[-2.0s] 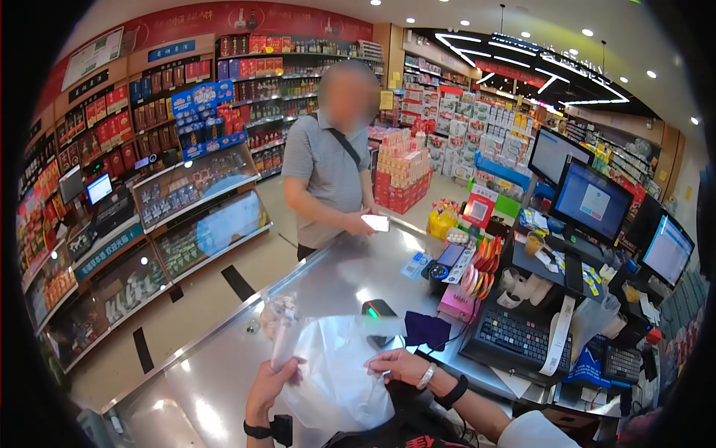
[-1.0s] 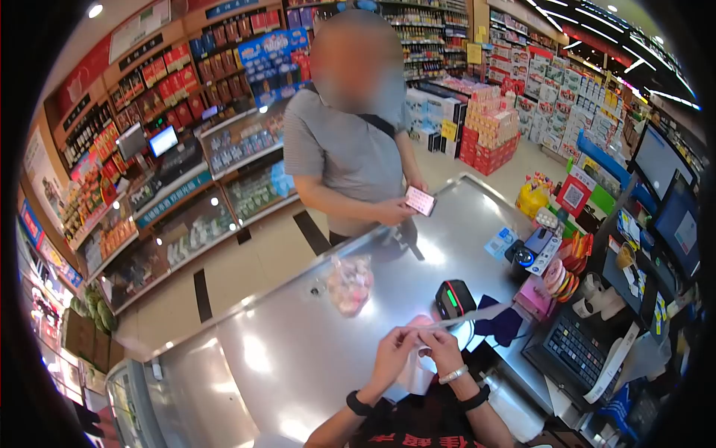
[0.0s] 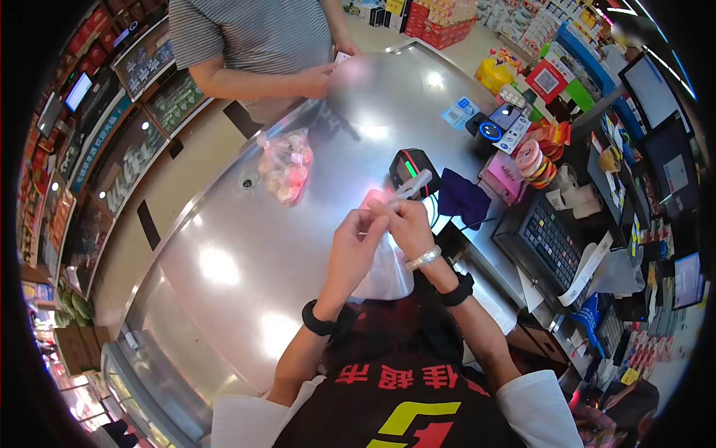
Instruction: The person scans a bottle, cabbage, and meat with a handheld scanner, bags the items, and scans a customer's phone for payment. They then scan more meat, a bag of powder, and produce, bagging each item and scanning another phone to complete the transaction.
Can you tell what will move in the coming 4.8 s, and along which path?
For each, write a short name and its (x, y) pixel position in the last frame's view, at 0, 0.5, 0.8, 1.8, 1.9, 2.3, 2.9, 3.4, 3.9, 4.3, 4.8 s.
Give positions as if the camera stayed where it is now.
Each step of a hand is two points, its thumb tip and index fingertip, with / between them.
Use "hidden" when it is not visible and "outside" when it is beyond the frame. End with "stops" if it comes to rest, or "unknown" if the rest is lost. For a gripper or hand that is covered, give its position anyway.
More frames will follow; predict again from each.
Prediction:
translucent plastic carrier bag: (384, 258) (336, 214) (340, 228) (354, 174) (348, 188) (326, 185) (308, 218) (284, 198) (271, 189) stops
small clear bag of garlic: (285, 166) (285, 166) (285, 166) (293, 191) (290, 207) (311, 260) (317, 212) (287, 194) stops
long white receipt strip: (587, 269) (587, 269) (587, 269) (587, 269) (587, 269) (587, 269) (587, 269) (587, 269) (587, 269) (573, 292) (609, 320)
left hand: (376, 215)/(376, 220) (252, 173)/(256, 176) (278, 175)/(282, 182) (294, 188)/(286, 182) (280, 195)/(280, 189) (304, 214)/(311, 206) (270, 176)/(267, 173) (371, 216)/(380, 206) (403, 261)/(413, 238) (438, 288)/(437, 279) (488, 337)/(471, 338)
right hand: (374, 205)/(382, 224) (410, 226)/(420, 241) (409, 246)/(425, 230) (405, 143)/(403, 146) (399, 151)/(394, 157) (341, 181)/(332, 178) (366, 236)/(357, 215) (445, 314)/(436, 306) (508, 343)/(516, 341) (554, 352)/(564, 344) (621, 350)/(631, 338)

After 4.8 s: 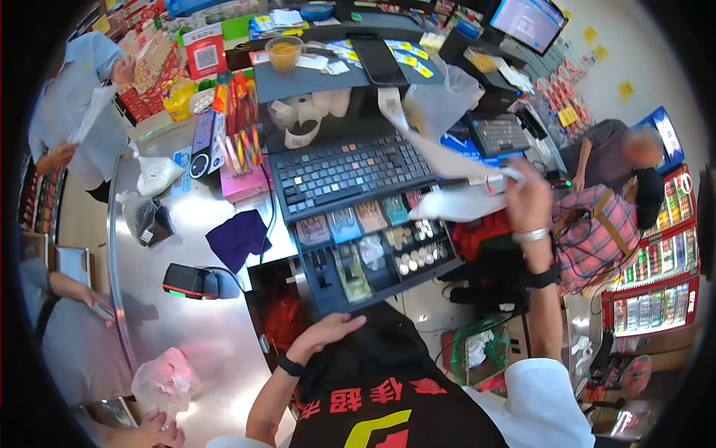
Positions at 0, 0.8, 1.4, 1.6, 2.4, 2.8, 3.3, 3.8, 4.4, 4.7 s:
black and red barcode scanner: (192, 281) (192, 281) (192, 281) (192, 281) (182, 277) (183, 285) (187, 286) (192, 272) (191, 259) (191, 234)
long white receipt strip: (464, 168) (442, 191) (408, 152) stops
black cash drawer: (375, 252) (357, 229) (350, 226) stops
small clear bag of dark goods: (147, 218) (147, 218) (147, 218) (147, 218) (145, 241) (162, 309) (178, 329) (198, 366) stops
small bag of white powder: (157, 174) (157, 174) (157, 174) (157, 174) (157, 174) (157, 174) (157, 174) (157, 174) (152, 181) (157, 242)
left hand: (362, 319)/(358, 326) (325, 224)/(330, 218) (154, 251)/(156, 241) (136, 254)/(135, 248) (128, 273)/(134, 272) (155, 320)/(162, 314) (169, 355)/(178, 358) (112, 217)/(117, 219) (132, 181)/(145, 183) (127, 248)/(148, 243)
right hand: (514, 181)/(514, 158) (465, 254)/(474, 249) (331, 280)/(324, 262) (249, 293)/(238, 270) (188, 309)/(183, 267) (185, 309)/(180, 271) (197, 307)/(185, 267) (198, 293)/(195, 250) (196, 277)/(196, 237) (186, 258)/(199, 219)

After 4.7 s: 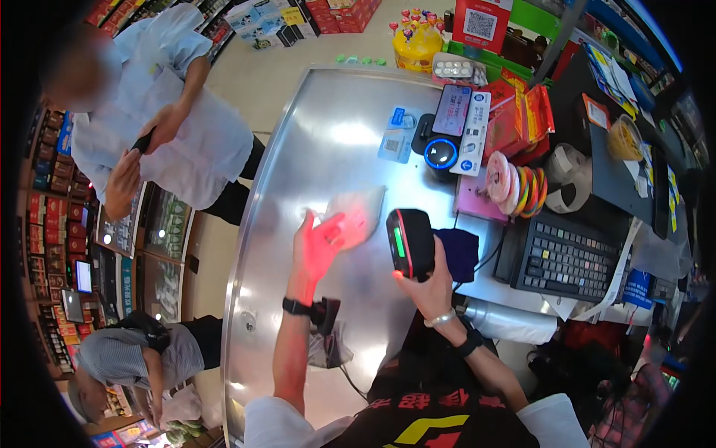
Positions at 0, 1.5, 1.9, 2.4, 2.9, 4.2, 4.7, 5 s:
black and red barcode scanner: (411, 243) hidden (376, 287) stops
small bag of white powder: (352, 217) hidden (288, 367) stops
translucent plastic carrier bag: hidden hidden hidden hidden (518, 342) (402, 419) (442, 396) (417, 418)

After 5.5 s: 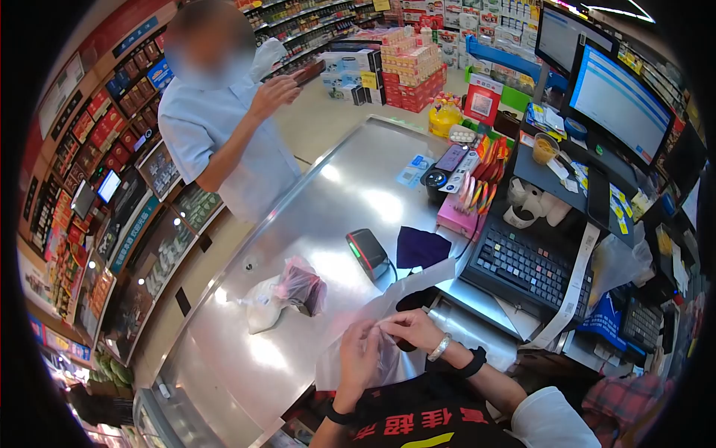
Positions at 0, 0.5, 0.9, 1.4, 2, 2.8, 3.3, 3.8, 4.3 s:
small bag of white powder: (263, 305) (263, 305) (263, 305) (263, 305) (263, 305) (243, 347) (217, 358) (202, 313) (202, 313)
translucent plastic carrier bag: (375, 336) (404, 342) (399, 331) (374, 300) (365, 323) (235, 272) (238, 347) (245, 327) (246, 333)
left hand: (376, 331)/(374, 323) (399, 328)/(401, 325) (389, 319)/(390, 319) (295, 303)/(299, 297) (353, 312)/(358, 315) (229, 341)/(233, 341) (222, 360)/(227, 360) (215, 323)/(212, 321) (274, 280)/(272, 272)
right hand: (383, 325)/(380, 328) (400, 316)/(404, 328) (409, 321)/(410, 328) (458, 295)/(461, 300) (402, 312)/(396, 302) (268, 269)/(269, 260) (258, 332)/(248, 329) (276, 327)/(271, 322) (288, 329)/(283, 326)

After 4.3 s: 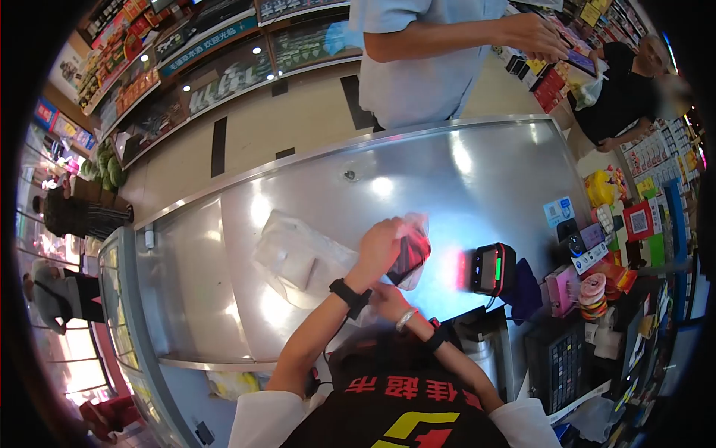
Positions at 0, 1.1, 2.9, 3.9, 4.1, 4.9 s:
small clear bag of dark goods: (407, 251) (332, 264) (299, 279) stops
translucent plastic carrier bag: (308, 263) (313, 257) (268, 270) stops
left hand: (397, 238)/(400, 226) (317, 258)/(324, 240) (272, 238)/(272, 225) (403, 297)/(407, 273) (401, 294)/(404, 271) (406, 305)/(409, 283)
right hand: (368, 295)/(363, 286) (374, 280)/(374, 274) (500, 288)/(512, 283) (474, 374)/(474, 369) (473, 377)/(472, 372) (481, 370)/(482, 364)

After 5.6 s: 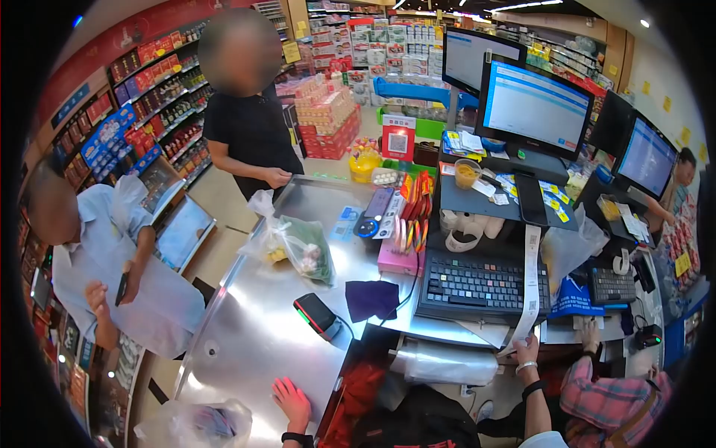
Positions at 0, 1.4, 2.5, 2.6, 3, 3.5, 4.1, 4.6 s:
long white receipt strip: (531, 286) (579, 288) (546, 311) (548, 305) (535, 283) (557, 248) (564, 230) (570, 240)
left hand: (301, 394)/(285, 382) (567, 326)/(565, 332) (517, 337)/(513, 348) (520, 325)/(519, 336) (517, 268)/(521, 270) (555, 270)/(548, 262) (548, 253)/(544, 250) (561, 244)/(562, 245)
right hand: (516, 343)/(530, 333) (546, 338)/(538, 340) (518, 341)/(513, 321) (527, 343)/(520, 312) (539, 288)/(535, 282) (564, 241)/(559, 237) (557, 240)/(565, 231) (566, 241)/(563, 243)

